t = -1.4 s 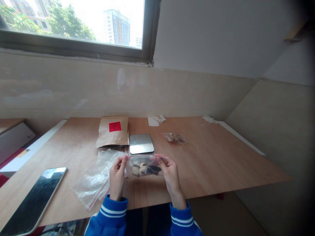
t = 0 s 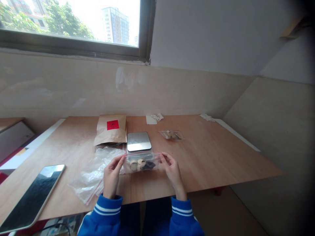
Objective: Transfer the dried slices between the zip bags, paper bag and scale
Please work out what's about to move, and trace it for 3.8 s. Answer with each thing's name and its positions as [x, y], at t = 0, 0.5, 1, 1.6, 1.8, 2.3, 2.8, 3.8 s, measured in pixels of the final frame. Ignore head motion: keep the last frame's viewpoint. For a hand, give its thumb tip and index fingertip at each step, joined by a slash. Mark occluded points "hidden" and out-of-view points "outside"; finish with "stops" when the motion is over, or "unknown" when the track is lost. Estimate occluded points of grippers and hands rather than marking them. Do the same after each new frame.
right hand: [162, 155]/[157, 154] [162, 155]/[159, 156] [162, 155]/[159, 155] [158, 157]/[158, 157] [159, 157]/[158, 157] [159, 157]/[158, 154] [155, 159]/[152, 157] [155, 158]/[154, 160]

